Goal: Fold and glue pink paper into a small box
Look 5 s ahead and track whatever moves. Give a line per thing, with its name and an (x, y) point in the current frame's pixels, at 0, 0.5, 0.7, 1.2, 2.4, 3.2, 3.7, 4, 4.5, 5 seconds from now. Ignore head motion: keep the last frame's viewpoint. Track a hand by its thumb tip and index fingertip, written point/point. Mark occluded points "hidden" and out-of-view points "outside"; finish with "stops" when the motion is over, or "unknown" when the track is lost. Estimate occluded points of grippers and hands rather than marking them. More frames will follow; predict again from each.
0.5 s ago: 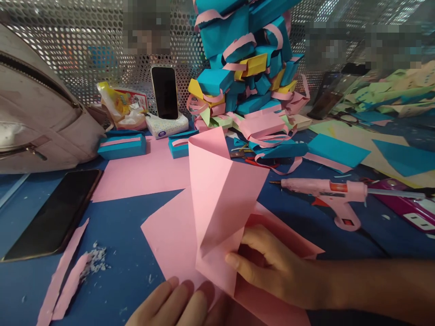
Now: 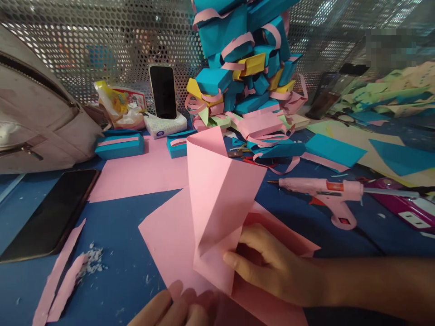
folded pink paper box: (223, 222) (231, 221) (238, 221) (272, 247) (276, 244) (270, 240) (269, 244) (269, 243) (270, 246) (268, 243)
right hand: (223, 255)/(231, 270) (229, 250)/(225, 257) (234, 255)/(233, 259) (274, 274)/(244, 255) (267, 267)/(238, 252) (262, 259)/(241, 253) (260, 262)/(237, 253) (260, 263)/(236, 252) (261, 267)/(244, 260) (260, 264)/(238, 255)

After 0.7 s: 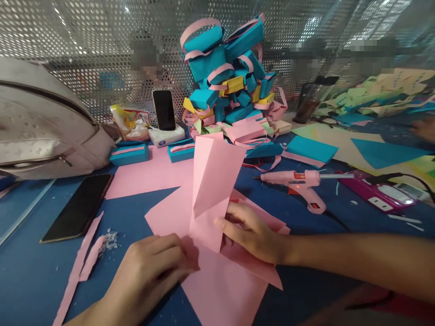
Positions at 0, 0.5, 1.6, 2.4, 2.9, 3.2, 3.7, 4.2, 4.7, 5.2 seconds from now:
folded pink paper box: (217, 201) (231, 208) (236, 208) (234, 208) stops
left hand: (191, 261)/(193, 271) (225, 267)/(210, 276) unknown
right hand: (213, 222)/(214, 229) (226, 218)/(217, 219) (226, 219)/(213, 217) (226, 217)/(216, 219) (224, 218)/(213, 219) (224, 219)/(213, 218) (224, 221)/(218, 224) (224, 219)/(214, 221) (225, 219)/(217, 224) (223, 217)/(215, 221)

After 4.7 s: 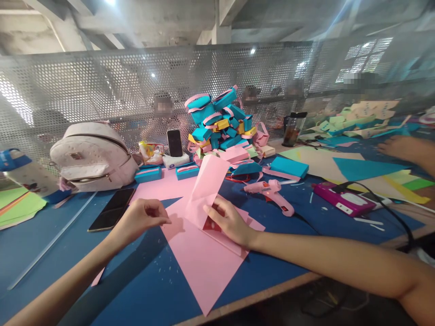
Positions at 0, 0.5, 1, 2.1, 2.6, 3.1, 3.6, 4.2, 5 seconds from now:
folded pink paper box: (211, 202) (211, 202) (211, 202) (210, 203) (196, 214) (185, 223) (183, 219) (180, 218) (186, 206)
left hand: (173, 219)/(166, 223) (176, 237)/(173, 248) (164, 221)/(163, 229) (118, 202)/(126, 191) (184, 219)/(173, 181) (166, 196)/(152, 164) (186, 264)/(200, 222) (194, 248)/(195, 235) (203, 208)/(206, 218)
right hand: (204, 205)/(202, 211) (204, 205)/(202, 211) (204, 205)/(201, 209) (202, 206)/(201, 212) (191, 235)/(184, 240) (219, 215)/(207, 215) (199, 226)/(209, 224) (213, 217)/(203, 225) (205, 214)/(210, 205)

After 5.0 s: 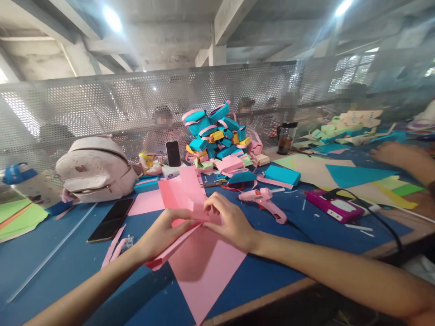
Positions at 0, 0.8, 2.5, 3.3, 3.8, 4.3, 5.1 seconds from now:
folded pink paper box: (182, 216) (179, 218) (173, 209) stops
pink hot glue gun: (262, 199) (262, 199) hidden (209, 206) (210, 207) (212, 205) (214, 203)
left hand: (197, 217)/(201, 227) (177, 235)/(195, 232) (159, 235)/(178, 222) (157, 238)/(173, 225) (158, 236)/(173, 223) stops

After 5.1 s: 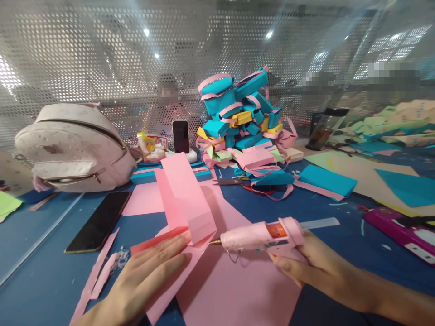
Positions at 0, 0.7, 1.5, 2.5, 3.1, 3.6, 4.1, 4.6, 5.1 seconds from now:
folded pink paper box: (183, 229) (183, 229) (182, 230) (180, 229) (210, 247) (198, 254) (199, 260) stops
pink hot glue gun: (267, 240) (272, 236) (277, 259) (296, 211) (396, 284) stops
left hand: (161, 274)/(189, 255) (161, 274)/(188, 255) (161, 278)/(189, 256) (160, 273)/(188, 257) (192, 307)/(218, 287) (180, 250)/(185, 255) (196, 241)/(190, 233) (199, 240)/(193, 234) (198, 237)/(194, 233)
right hand: (271, 253)/(296, 278) (272, 250)/(294, 284) (284, 261)/(286, 267) (288, 221)/(284, 221) (304, 323)/(259, 293) (219, 264)/(213, 259) (215, 282)/(215, 271) (215, 287)/(214, 274) (214, 284)/(213, 268)

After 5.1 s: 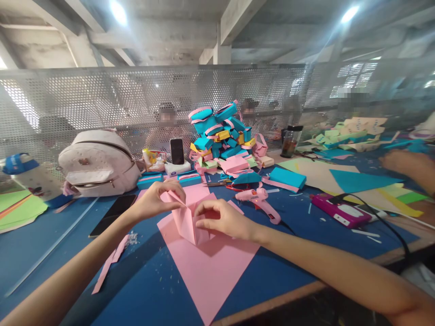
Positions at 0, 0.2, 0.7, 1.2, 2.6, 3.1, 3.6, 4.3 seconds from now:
folded pink paper box: (188, 217) (188, 218) (189, 220) (190, 219) (197, 204) (196, 205) (196, 208) (196, 209)
left hand: (186, 205)/(184, 204) (186, 205)/(184, 205) (187, 205)/(184, 205) (189, 204)/(186, 205) (195, 224)/(189, 211) (196, 223)/(189, 216) (198, 225)/(192, 219) (198, 226)/(194, 221)
right hand: (194, 225)/(194, 221) (195, 224)/(195, 221) (195, 226)/(198, 221) (195, 226)/(198, 220) (201, 205)/(205, 206) (197, 216)/(196, 212) (197, 219)/(201, 218) (198, 221)/(196, 213)

